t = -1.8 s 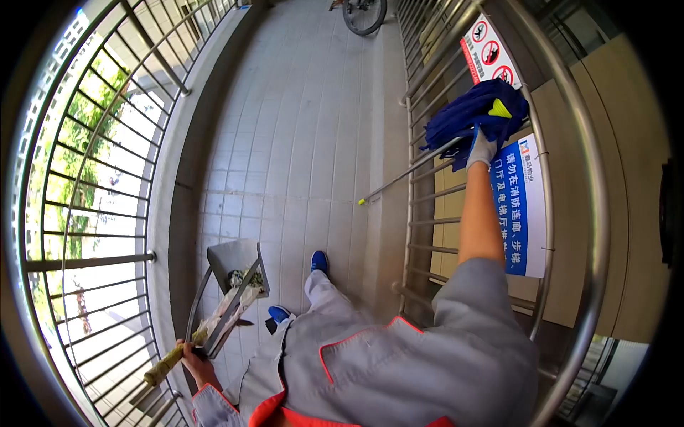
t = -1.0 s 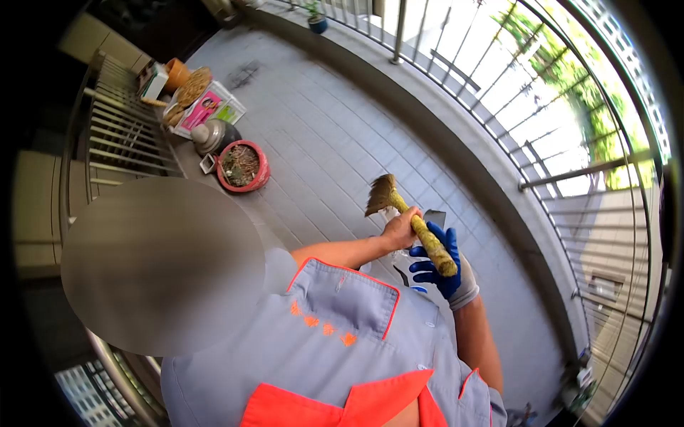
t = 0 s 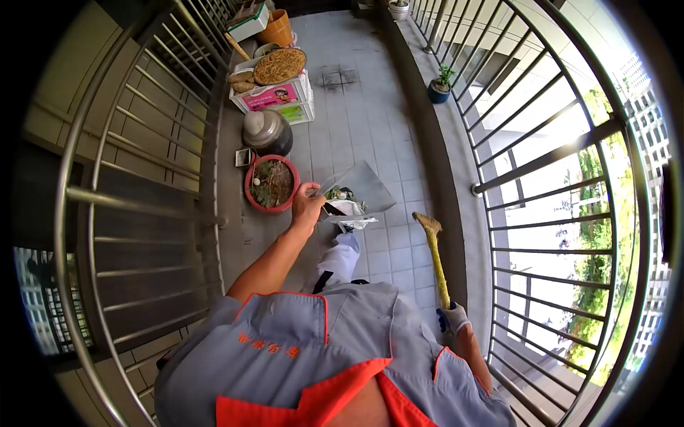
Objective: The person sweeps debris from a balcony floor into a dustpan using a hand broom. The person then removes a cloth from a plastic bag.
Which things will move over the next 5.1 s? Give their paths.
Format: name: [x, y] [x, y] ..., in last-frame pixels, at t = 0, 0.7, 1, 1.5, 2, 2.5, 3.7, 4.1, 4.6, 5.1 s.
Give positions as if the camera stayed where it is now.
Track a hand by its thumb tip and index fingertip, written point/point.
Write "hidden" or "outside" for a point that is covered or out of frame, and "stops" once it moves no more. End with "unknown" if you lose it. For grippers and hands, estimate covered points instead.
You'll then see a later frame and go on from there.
straw broom with yellow handle: [436, 259] [415, 153] [409, 91] [393, 39] [368, 8] [369, 5] [386, 33] [364, 11] [381, 35] [364, 24]
long-handled metal dustpan with plastic bag: [355, 196] [344, 66] [347, 28] [337, 8] [335, 7] [337, 15] [341, 7] [337, 10] [339, 13] [343, 12]
left hand: [323, 198]/[318, 187] [324, 70]/[320, 67] [326, 29]/[323, 27] [323, 9]/[320, 8] [323, 10]/[321, 8] [324, 14]/[322, 15] [320, 4]/[318, 4] stops
right hand: [438, 310]/[442, 309] [420, 168]/[423, 169] [421, 107]/[424, 108] [401, 45]/[404, 47] [378, 14]/[380, 13] [373, 9]/[375, 11] [387, 34]/[389, 38] [368, 18]/[370, 20] [384, 39]/[387, 41] [373, 30]/[373, 34]

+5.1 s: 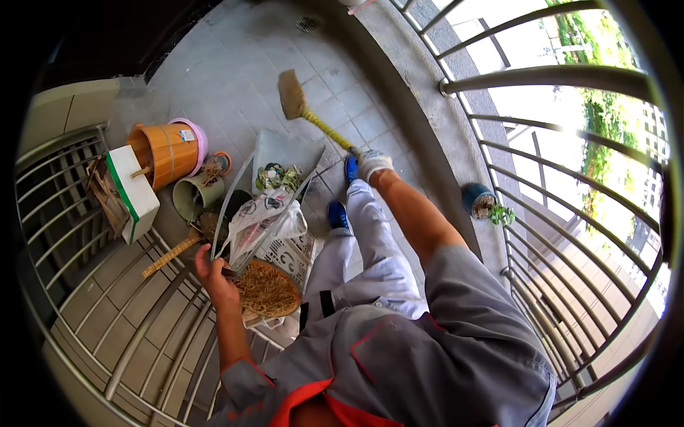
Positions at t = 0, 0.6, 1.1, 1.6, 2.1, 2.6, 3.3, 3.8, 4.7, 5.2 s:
straw broom with yellow handle: [321, 125] [440, 265] [434, 238] [454, 311] [433, 269] [462, 328] [461, 336] [447, 345] [467, 342] [474, 357]
long-handled metal dustpan with plastic bag: [276, 184] [305, 223] [357, 241] [374, 242] [388, 242] [407, 269] [438, 288] [437, 294] [450, 299] [465, 325]
left hand: [220, 260]/[209, 247] [232, 273]/[222, 257] [277, 282]/[269, 266] [309, 251]/[310, 232] [331, 269]/[332, 249] [379, 288]/[383, 273] [434, 312]/[438, 299] [444, 316]/[448, 304] [461, 316]/[460, 314] [485, 347]/[483, 349]
right hand: [361, 158]/[357, 153] [437, 304]/[440, 293] [431, 277]/[430, 269] [436, 343]/[438, 337] [424, 302]/[420, 298] [447, 349]/[446, 345] [448, 356]/[446, 352] [435, 368]/[433, 364] [456, 354]/[454, 351] [468, 361]/[466, 360]

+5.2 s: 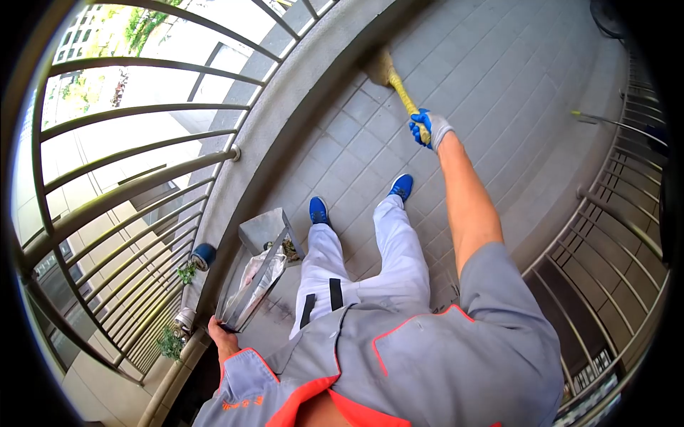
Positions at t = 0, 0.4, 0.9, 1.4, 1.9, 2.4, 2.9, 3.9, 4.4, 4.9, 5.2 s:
straw broom with yellow handle: [402, 93] [403, 132] [458, 68] [472, 69] [531, 75] [539, 7] [535, 1] [537, 7] [477, 43] outside outside
long-handled metal dustpan with plastic bag: [267, 249] [288, 224] [305, 206] [324, 186] [379, 123] [423, 90] [427, 78] [462, 115] [454, 115] [455, 107] [458, 106]
left hand: [215, 316]/[218, 318] [220, 305]/[226, 311] [234, 284]/[240, 289] [253, 252]/[252, 249] [310, 204]/[311, 208] [358, 142]/[368, 153] [387, 136]/[389, 141] [442, 174]/[434, 176] [456, 187]/[445, 187] [469, 174]/[457, 174] [470, 173]/[458, 173]
right hand: [410, 114]/[413, 115] [435, 178]/[433, 161] [477, 101]/[473, 92] [494, 101]/[489, 95] [565, 105]/[555, 99] [576, 41]/[568, 38] [568, 31]/[563, 28] [584, 35]/[570, 23] [523, 38]/[508, 32] [517, 7]/[511, 4] outside

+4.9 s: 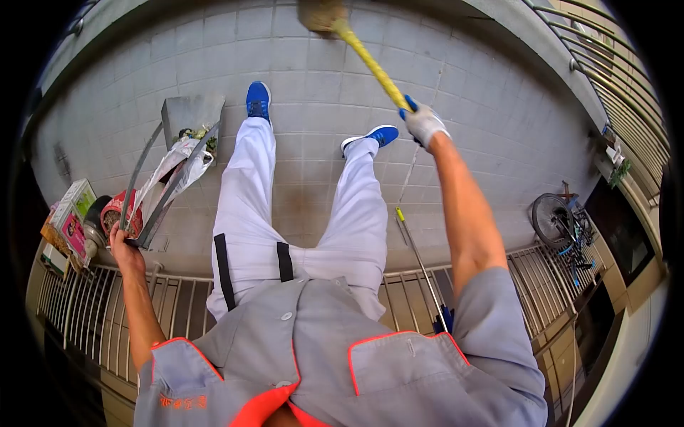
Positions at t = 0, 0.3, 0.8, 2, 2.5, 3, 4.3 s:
straw broom with yellow handle: [366, 57] [472, 99] [349, 115] [505, 151] [498, 159] [495, 170] [524, 139]
long-handled metal dustpan with plastic bag: [187, 144] [192, 145] [198, 157] [231, 152] [296, 142] [361, 123] [392, 103]
left hand: [123, 228]/[119, 219] [121, 230]/[121, 217] [120, 257]/[113, 242] [132, 264]/[121, 247] [164, 243]/[154, 224] [246, 188]/[235, 166] [293, 154]/[272, 129]
right hand: [403, 113]/[408, 101] [483, 153]/[486, 145] [392, 214]/[394, 192] [502, 204]/[504, 193] [498, 212]/[496, 203] [506, 223]/[502, 215] [524, 177]/[517, 166]

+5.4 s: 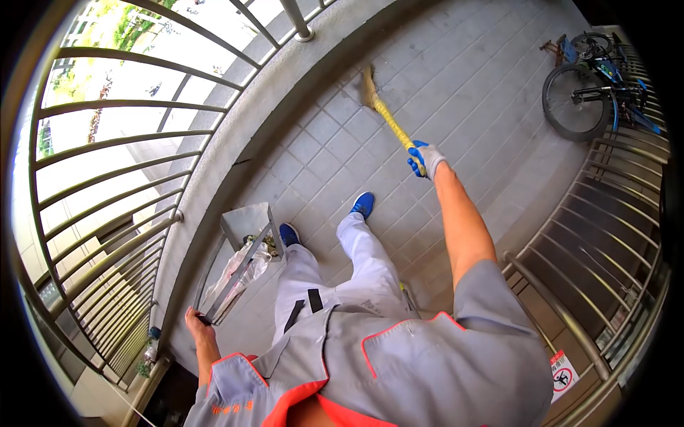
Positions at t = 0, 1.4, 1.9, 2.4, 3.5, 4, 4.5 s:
straw broom with yellow handle: [389, 120] [449, 92] [518, 127] [531, 104] [571, 125] [573, 91] [548, 39]
long-handled metal dustpan with plastic bag: [248, 246] [285, 175] [327, 143] [383, 112] [484, 45] [498, 42] [497, 39]
left hand: [193, 309]/[191, 304] [215, 230]/[214, 224] [242, 191]/[240, 193] [306, 132]/[299, 138] [466, 17]/[470, 14] [489, 14]/[489, 19] [488, 25]/[484, 26]
right hand: [410, 151]/[411, 147] [473, 123]/[470, 124] [548, 156]/[541, 151] [554, 168]/[554, 157] [569, 132]/[569, 132] [574, 105]/[571, 104] [563, 63]/[560, 62]

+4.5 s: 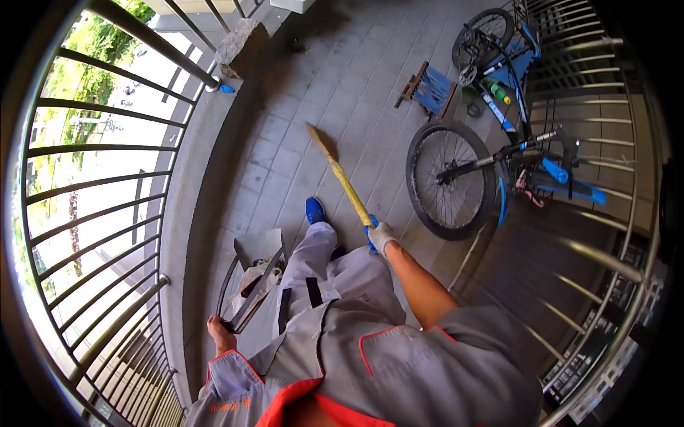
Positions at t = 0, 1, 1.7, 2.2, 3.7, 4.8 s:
straw broom with yellow handle: [344, 181] [391, 0] outside outside [319, 39] [265, 156]
long-handled metal dustpan with plastic bag: [256, 267] [294, 144] [334, 97] [315, 106] [289, 176] [288, 250]
left hand: [217, 318]/[218, 315] [260, 206]/[251, 204] [304, 142]/[295, 143] [292, 159]/[284, 159] [298, 248]/[288, 247] [311, 311]/[303, 313]
right hand: [366, 227]/[366, 219] [411, 19]/[411, 19] [387, 5]/[385, 7] [409, 4]/[407, 3] [356, 52]/[354, 49] [305, 155]/[299, 147]

